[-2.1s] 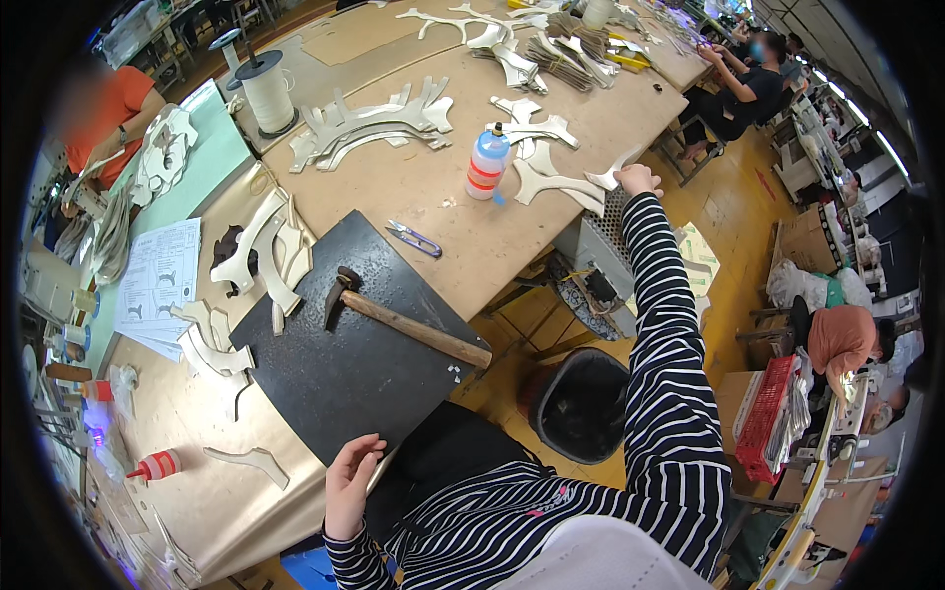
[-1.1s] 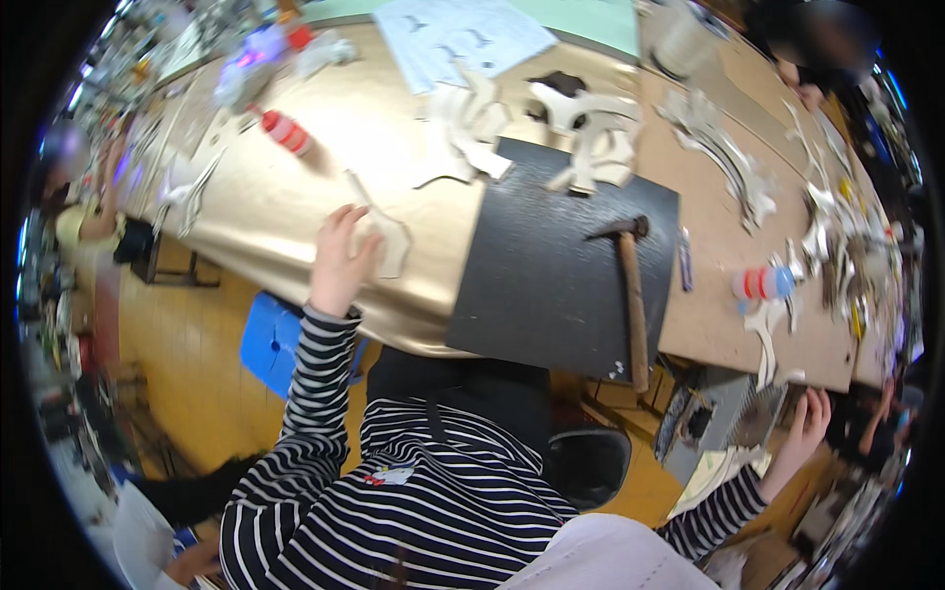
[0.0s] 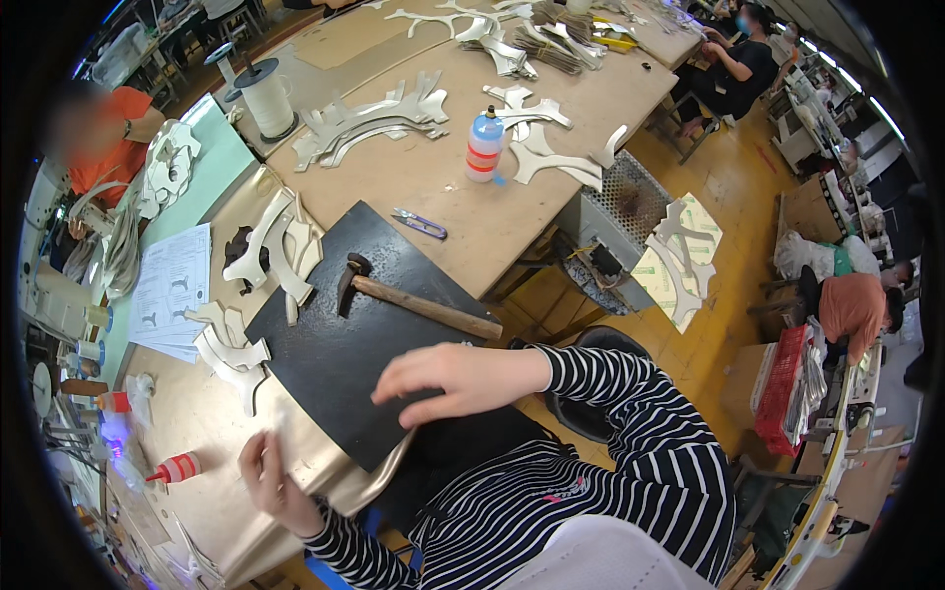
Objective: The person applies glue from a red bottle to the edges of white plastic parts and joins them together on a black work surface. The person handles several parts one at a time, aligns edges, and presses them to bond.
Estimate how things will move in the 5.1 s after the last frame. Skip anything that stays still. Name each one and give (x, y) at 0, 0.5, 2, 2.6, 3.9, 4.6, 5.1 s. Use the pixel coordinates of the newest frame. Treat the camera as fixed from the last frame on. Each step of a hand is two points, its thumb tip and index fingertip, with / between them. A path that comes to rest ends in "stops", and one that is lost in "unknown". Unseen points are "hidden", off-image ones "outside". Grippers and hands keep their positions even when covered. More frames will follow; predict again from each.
purple thread snips: (421, 224) (421, 224) (421, 224) (421, 224) (421, 224) (421, 224) (441, 216)
white Y-shaped piece: hidden hidden hidden hidden (258, 442) (261, 435) (246, 411)
white curved piece with long tail: hidden hidden hidden hidden (302, 432) (291, 388) (305, 362)
white Y-shaped piece: hidden hidden hidden hidden hidden (431, 266) (402, 270)
white curved piece with long tail: (276, 442) (585, 196) (600, 148) stops
left hand: (279, 454)/(269, 434) (446, 390)/(453, 362) (429, 412)/(435, 390) (430, 414)/(436, 389) (308, 454)/(309, 442) (287, 412)/(278, 403) (286, 407)/(270, 374)
right hand: (414, 428)/(389, 405) (616, 196)/(610, 199) (689, 216)/(689, 205) (669, 269)/(690, 239) (327, 441)/(315, 424) (437, 238)/(430, 236) (450, 222)/(450, 206)

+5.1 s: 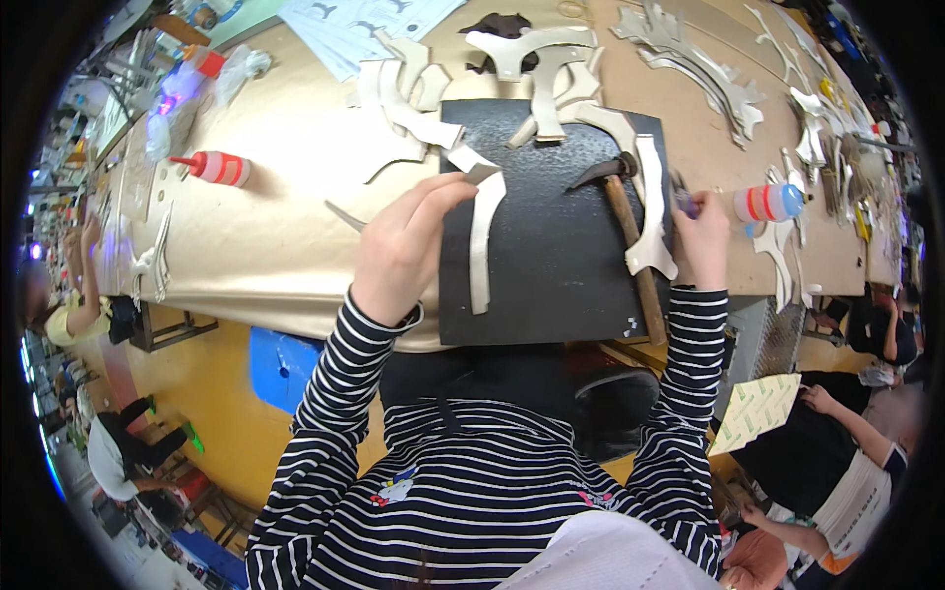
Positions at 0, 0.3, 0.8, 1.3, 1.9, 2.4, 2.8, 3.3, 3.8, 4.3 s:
purple thread snips: (684, 196) (739, 245) (581, 325) (570, 319) (565, 318) (691, 256) (661, 252) (650, 265) (661, 332) (632, 339)
white Y-shaped piece: (428, 199) (472, 265) (475, 300) (474, 305) (475, 306) (312, 243) (322, 249) stops
white Y-shaped piece: (651, 214) (651, 214) (651, 214) (651, 214) (651, 214) (651, 214) (645, 215) (649, 222) (623, 238) (564, 277)
white curved piece with long tail: (614, 125) (614, 125) (614, 125) (614, 125) (614, 125) (614, 125) (614, 125) (653, 140) (635, 120) (499, 184)
left hand: (435, 217)/(463, 174) (466, 276)/(493, 235) (504, 328)/(538, 312) (501, 331)/(528, 318) (506, 329)/(534, 317) (335, 257)/(342, 230) (339, 250)/(360, 227) (337, 243)/(350, 220) (475, 284)/(504, 266) (550, 270)/(576, 250)
right hand: (686, 209)/(696, 198) (722, 255)/(728, 229) (585, 328)/(566, 314) (564, 326)/(558, 307) (562, 322)/(560, 315) (667, 247)/(677, 234) (642, 253)/(660, 236) (630, 269)/(649, 254) (611, 337)/(633, 309) (596, 343)/(587, 335)

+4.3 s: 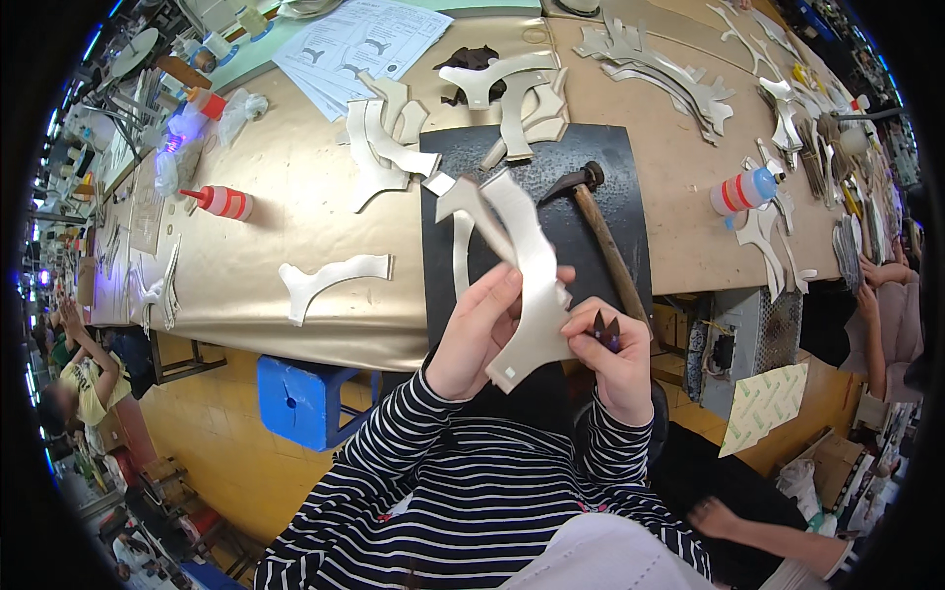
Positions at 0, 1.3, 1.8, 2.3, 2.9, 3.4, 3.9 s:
purple thread snips: (607, 332) (580, 367) (639, 318) (559, 349) (550, 328) (633, 260) (683, 214)
white Y-shaped piece: (536, 280) (503, 294) (558, 330) (531, 372) (540, 383) (544, 383) (504, 315)
white curved piece with long tail: (470, 201) (496, 255) (496, 255) (496, 255) (496, 255) (496, 255) hidden
left hand: (519, 273)/(546, 254) (488, 279)/(496, 244) (533, 399)/(544, 383) (520, 337)/(528, 313) (529, 341)/(535, 319) (527, 341)/(533, 323) (466, 289)/(468, 277)
right hand: (574, 341)/(564, 334) (547, 365)/(533, 359) (587, 324)/(592, 277) (543, 335)/(540, 300) (546, 335)/(543, 312) (612, 301)/(599, 280) (610, 267)/(606, 232)

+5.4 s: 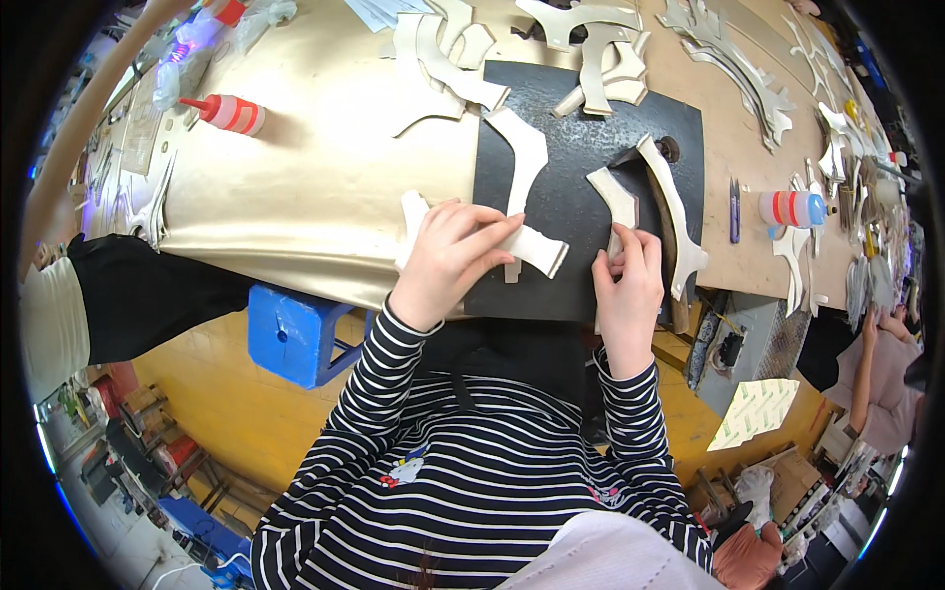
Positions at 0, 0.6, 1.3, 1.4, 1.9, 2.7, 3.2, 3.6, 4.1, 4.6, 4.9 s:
white Y-shaped piece: (472, 229) (377, 214) (455, 215) (453, 215) (453, 215) (449, 215) stops
white curved piece with long tail: (529, 152) (529, 152) (660, 288) (641, 270) (595, 307) (598, 241) (577, 245) stops
left hand: (503, 258)/(514, 219) (403, 231)/(380, 185) (535, 277)/(546, 227) (561, 330)/(582, 271) (567, 320)/(575, 302) (524, 241)/(533, 221) (526, 238)/(540, 214) stops
right hand: (608, 257)/(619, 228) (508, 233)/(515, 190) (672, 281)/(676, 279) (656, 272)/(660, 271) (649, 267)/(689, 234) (591, 249)/(593, 226) (575, 248)/(578, 235) stops

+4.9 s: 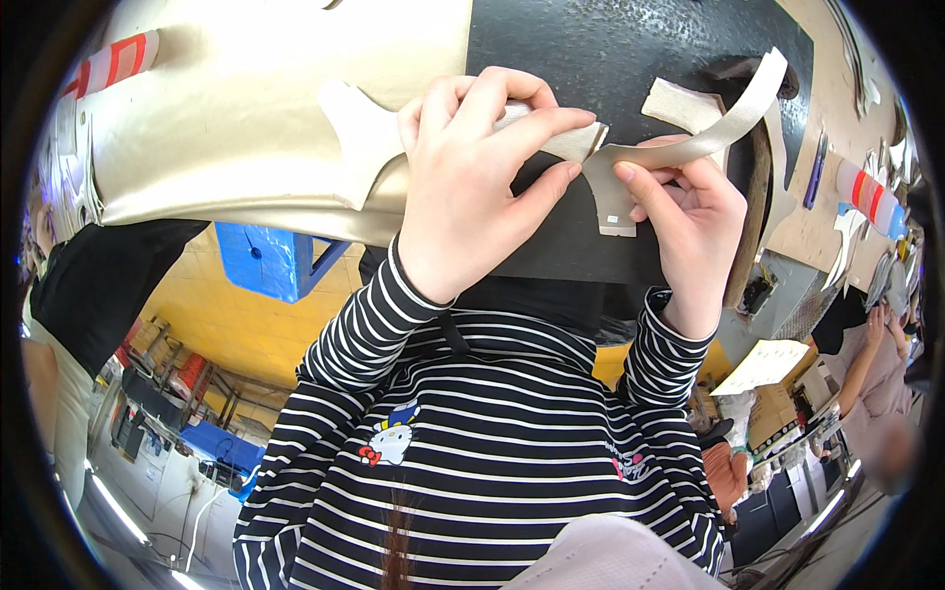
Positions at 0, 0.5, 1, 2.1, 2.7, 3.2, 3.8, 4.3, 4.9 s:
wooden-handled hammer: (758, 180) (758, 180) (758, 180) (758, 180) (758, 180) (758, 180) (772, 166) (800, 174) (771, 270)
white Y-shaped piece: (409, 130) (407, 131) (407, 130) (406, 131) (406, 131) (413, 130) (442, 118) (422, 125) (416, 126)
white curved piece with long tail: (620, 164) (619, 161) (618, 158) (619, 150) (619, 147) stops
left hand: (557, 165)/(581, 121) (559, 168)/(582, 126) (560, 169)/(582, 127) (560, 170)/(582, 131) (560, 170)/(582, 131) (554, 174)/(580, 148) (542, 215)/(573, 165) (505, 163)/(541, 131) (495, 159)/(541, 129)
right hand: (622, 172)/(629, 149) (619, 170)/(628, 141) (621, 161)/(631, 138) (621, 140)/(629, 150) (617, 136)/(636, 164) (607, 123)/(631, 138) (747, 152)/(764, 140) (770, 186)/(781, 153) (705, 229)/(726, 197)

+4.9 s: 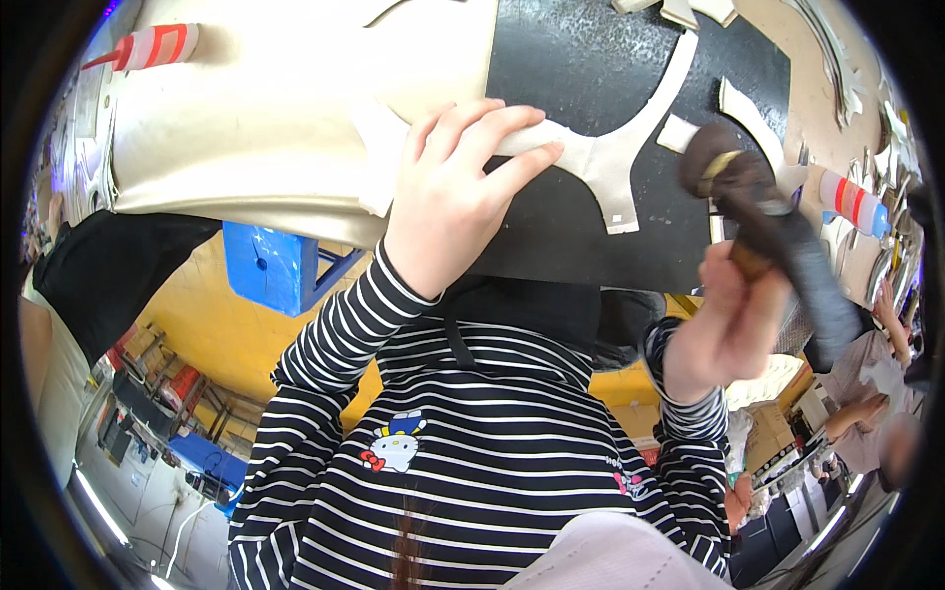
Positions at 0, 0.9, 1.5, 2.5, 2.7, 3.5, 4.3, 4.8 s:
wooden-handled hammer: (750, 254) (732, 304) (738, 213) (793, 206) stops
white Y-shaped piece: (436, 140) (439, 150) (243, 146) (256, 123) stops
white curved piece with long tail: (611, 158) (610, 161) (371, 119) (342, 97) stops
white Y-shaped piece: (756, 125) (756, 125) (756, 125) (725, 132) (680, 118) (656, 173) (649, 175) (648, 138)
white curved piece with long tail: (682, 137) (682, 137) (682, 137) (660, 213) (556, 241) (564, 144) (786, 268) (771, 329)
left hand: (505, 173)/(546, 146) (505, 180)/(550, 157) (256, 152)/(277, 122) (600, 181)/(615, 174) (505, 224)/(512, 229) (542, 190)/(544, 136) (587, 154)/(561, 104) (571, 91)/(577, 56)
right hand: (690, 225)/(706, 196) (679, 284)/(703, 240) (725, 225)/(753, 196) (731, 165)/(756, 129) (698, 149)/(711, 105) (610, 206)/(628, 128) (785, 281)/(808, 270) (784, 349)/(807, 341)

